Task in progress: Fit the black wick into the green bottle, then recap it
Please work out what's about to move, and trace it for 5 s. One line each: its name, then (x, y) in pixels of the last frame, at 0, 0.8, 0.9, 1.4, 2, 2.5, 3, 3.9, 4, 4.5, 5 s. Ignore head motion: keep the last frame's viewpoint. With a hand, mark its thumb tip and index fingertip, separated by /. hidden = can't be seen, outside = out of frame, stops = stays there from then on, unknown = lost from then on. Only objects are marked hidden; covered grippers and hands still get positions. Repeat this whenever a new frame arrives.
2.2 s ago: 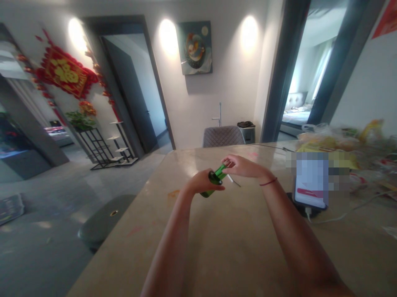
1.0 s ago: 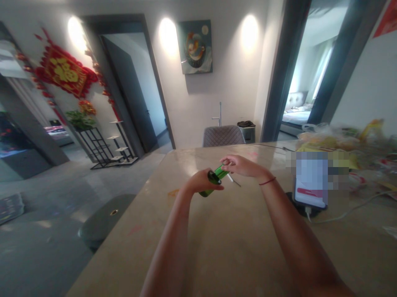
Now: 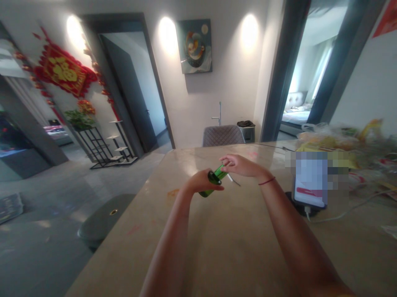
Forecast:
green glass bottle: (210, 183) (210, 184) (210, 184) (210, 184) (209, 184) (209, 184) (209, 184) (209, 184) (208, 184) (208, 172) (209, 159)
green bottle cap: (221, 171) (221, 171) (222, 171) (221, 172) (219, 171) (220, 172) (223, 164) (246, 177) (246, 178) (247, 177) (249, 176)
left hand: (223, 189)/(214, 180) (222, 190)/(215, 180) (223, 190)/(215, 180) (222, 190)/(214, 180) (222, 189)/(213, 180) (221, 190)/(213, 180) (222, 189)/(214, 179) (222, 189)/(214, 179) (222, 188)/(214, 179) (220, 174)/(211, 165) unknown
right hand: (222, 170)/(219, 162) (220, 176)/(217, 167) (221, 177)/(218, 163) (223, 176)/(219, 163) (220, 172)/(219, 165) (222, 170)/(219, 164) (228, 165)/(226, 155) (246, 184)/(245, 175) (243, 180)/(243, 167) (213, 189)/(208, 181) (208, 173)/(207, 164)

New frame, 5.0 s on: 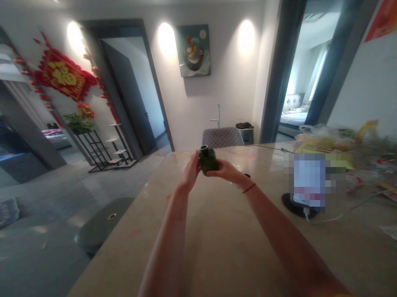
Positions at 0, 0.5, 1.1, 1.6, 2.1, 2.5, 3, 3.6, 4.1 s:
green glass bottle: (208, 162) (210, 172) (210, 184) stops
short white wick: (226, 178) (226, 178) (226, 178) (226, 178) (226, 178) (227, 177) (222, 176) (217, 165) (214, 173)
right hand: (206, 175)/(206, 166) (209, 185)/(210, 177) (210, 195)/(206, 185) (213, 196)/(208, 188) (232, 174)/(230, 176) (232, 183)/(231, 181) (227, 176)/(226, 176) (217, 156)/(215, 156) (212, 169)/(211, 170)

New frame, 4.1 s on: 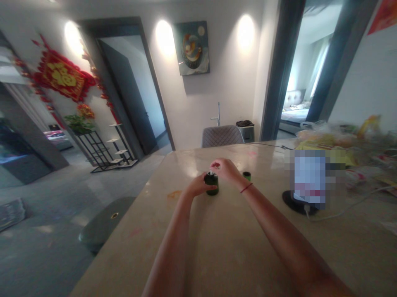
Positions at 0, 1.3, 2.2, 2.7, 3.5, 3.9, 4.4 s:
long thin black wick: hidden (225, 182) (229, 182) (225, 162) (224, 149) (229, 148) (222, 153)
left hand: (216, 188)/(214, 176) (215, 188)/(212, 177) (216, 189)/(213, 176) (217, 167)/(216, 169) (213, 167)/(213, 170) (207, 165)/(210, 170) (206, 163)/(210, 172)
right hand: (212, 168)/(211, 169) (231, 185)/(231, 181) (224, 174)/(225, 177) (227, 158)/(228, 156) (219, 157)/(220, 157) (225, 151)/(227, 151) (217, 160)/(217, 161)

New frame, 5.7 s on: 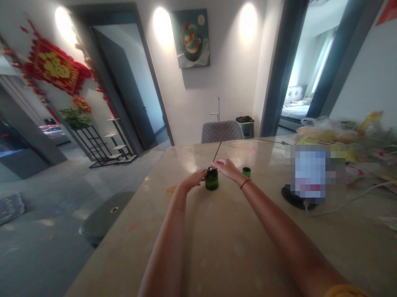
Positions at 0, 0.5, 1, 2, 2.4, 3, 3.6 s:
green glass bottle: (212, 179) (211, 179) (211, 179) hidden hidden (214, 162) (213, 162)
left hand: (208, 171)/(211, 170) (206, 170)/(210, 174) (197, 181)/(200, 175) (198, 180)/(197, 179) stops
right hand: (212, 164)/(213, 168) (210, 185)/(209, 172) (210, 187)/(210, 173) unknown

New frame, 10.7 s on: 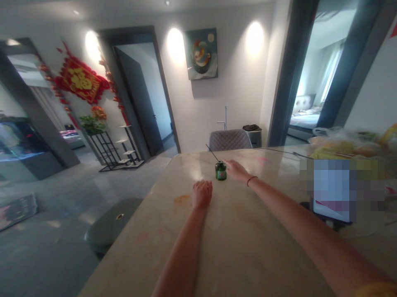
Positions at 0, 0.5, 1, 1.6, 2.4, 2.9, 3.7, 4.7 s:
green bottle cap: (259, 185) (259, 185) (259, 185) (259, 185) (259, 185) (259, 185) (259, 185) (224, 157)
long thin black wick: (213, 153) (215, 154) (215, 153) (217, 152) (240, 146) (239, 197) stops
short white wick: hidden hidden hidden hidden (230, 157) (236, 180) (239, 186) (239, 186)
left hand: (211, 183)/(212, 189) (209, 183)/(210, 189) (210, 183)/(208, 180) (209, 181)/(203, 175) (208, 181)/(203, 175) (208, 180)/(205, 176) (209, 181)/(207, 178) (199, 179)/(201, 181)
right hand: (228, 169)/(224, 160) (222, 162)/(220, 164) (220, 162)/(219, 163) (219, 162)/(220, 162) (234, 150)/(233, 152) (239, 192)/(237, 195) (255, 186)/(253, 182) (219, 157)/(224, 154)

